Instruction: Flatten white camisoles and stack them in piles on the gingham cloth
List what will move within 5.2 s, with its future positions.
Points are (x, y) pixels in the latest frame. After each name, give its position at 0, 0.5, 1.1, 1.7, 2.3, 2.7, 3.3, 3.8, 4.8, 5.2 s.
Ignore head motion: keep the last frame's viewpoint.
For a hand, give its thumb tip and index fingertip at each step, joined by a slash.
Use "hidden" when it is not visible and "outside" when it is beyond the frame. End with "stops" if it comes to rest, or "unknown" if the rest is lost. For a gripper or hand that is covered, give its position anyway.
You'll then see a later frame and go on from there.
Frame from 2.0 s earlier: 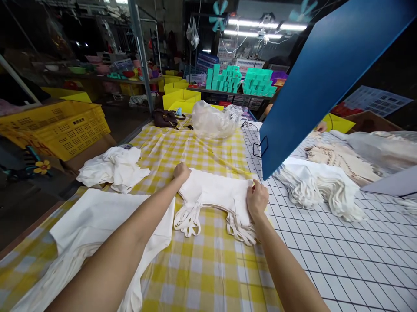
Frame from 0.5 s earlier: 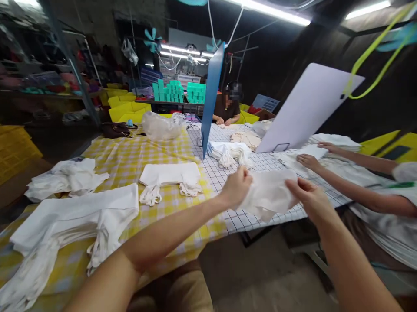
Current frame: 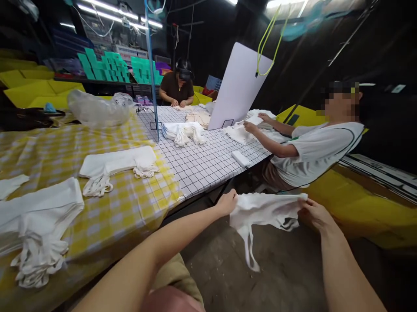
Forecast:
white camisole: (266, 211) (235, 180) (132, 194) (145, 193) (140, 194) stops
left hand: (235, 199)/(236, 200) (197, 170)/(193, 173) (52, 203)/(60, 208) (112, 199)/(119, 195) (131, 229)/(125, 226) (131, 227)/(128, 227) (117, 202)/(116, 206) (116, 194)/(118, 196) (116, 195)/(114, 197) (114, 197)/(113, 198)

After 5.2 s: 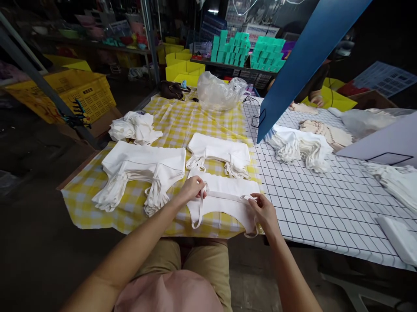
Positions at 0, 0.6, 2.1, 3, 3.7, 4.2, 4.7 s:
white camisole: (224, 198) (226, 197) (224, 194) (221, 208) (220, 212) (191, 196) (93, 153)
left hand: (205, 185)/(204, 185) (192, 216)/(189, 214) (194, 177)/(192, 176) (174, 207)/(182, 210) (178, 210)/(190, 211) unknown
right hand: (250, 199)/(251, 198) (262, 236)/(260, 232) (253, 191)/(256, 193) (266, 225)/(258, 222) (267, 224)/(261, 223) (259, 194)/(256, 192) (183, 155)/(184, 165)

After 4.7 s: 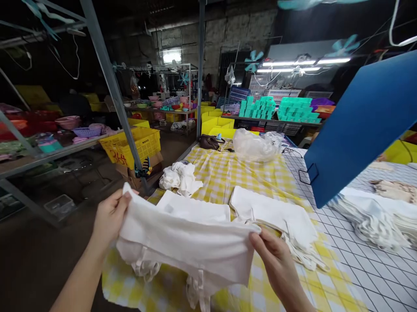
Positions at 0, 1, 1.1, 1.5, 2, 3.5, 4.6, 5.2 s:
white camisole: (188, 244) (198, 215) (191, 216) stops
white camisole: (270, 212) (270, 212) (270, 212) (270, 212) (266, 211) (276, 207) outside outside
left hand: (130, 194)/(134, 196) (169, 193)/(166, 189) (177, 192)/(174, 185) (229, 194)/(230, 194) (236, 190)/(235, 190) (248, 181)/(246, 186) (229, 285)/(241, 291) outside
right hand: (250, 234)/(247, 245) (232, 214)/(233, 209) (244, 217)/(243, 213) (303, 217)/(307, 216) (306, 217)/(304, 214) (316, 203)/(312, 207) outside outside

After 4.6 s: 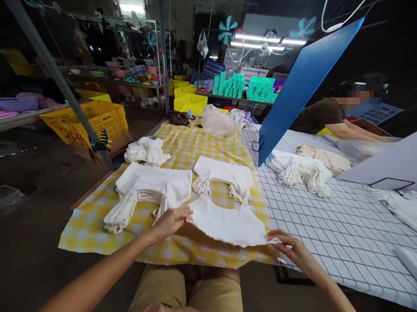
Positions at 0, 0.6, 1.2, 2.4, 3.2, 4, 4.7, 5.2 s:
white camisole: (228, 224) (227, 236) (240, 242) (225, 222) stops
left hand: (185, 219)/(193, 221) (178, 241)/(190, 241) (186, 199)/(181, 208) (204, 250)/(202, 253) (207, 225)/(199, 228) (205, 198)/(204, 202) (202, 278)/(199, 280) (192, 288)/(192, 288)
right hand: (272, 243)/(268, 245) (268, 262)/(264, 260) (309, 234)/(306, 236) (243, 260)/(252, 258) (247, 250)/(246, 244) (248, 217)/(246, 219) (257, 266)/(259, 261) (252, 285)/(251, 287)

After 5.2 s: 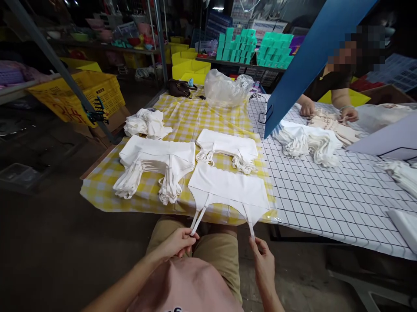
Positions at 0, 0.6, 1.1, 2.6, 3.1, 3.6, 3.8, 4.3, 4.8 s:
white camisole: (229, 188) (229, 191) (229, 191) (228, 190) (230, 191) (232, 191) (233, 191) (246, 165) (230, 208)
left hand: (199, 240)/(199, 240) (197, 240)/(199, 236) (199, 224)/(193, 218) (192, 233)/(191, 229) (199, 173)/(196, 173) (202, 176)/(204, 174) (207, 173)/(208, 170) (201, 158)/(209, 155) (184, 214)/(200, 215)
right hand: (251, 238)/(249, 240) (253, 240)/(249, 237) (247, 224)/(243, 223) (264, 240)/(262, 236) (264, 187)/(267, 188) (260, 186)/(260, 189) (263, 179)/(261, 183) (291, 177)/(285, 175) (268, 226)/(263, 223)

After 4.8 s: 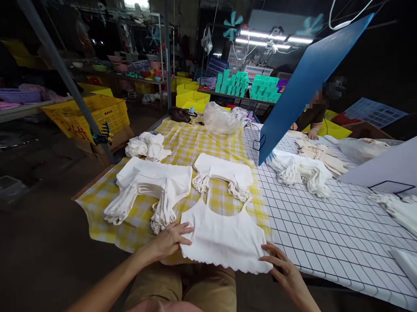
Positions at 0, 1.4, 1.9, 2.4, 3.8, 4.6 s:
white camisole: (225, 240) (204, 156) (128, 153) (155, 177) (160, 172) (163, 170)
left hand: (175, 245)/(193, 247) (153, 120)/(158, 131) unknown
right hand: (266, 264)/(260, 260) (264, 134)/(260, 136) (198, 136)/(195, 143) (187, 171)/(188, 177) (180, 175)/(179, 170) (249, 172)/(252, 170)

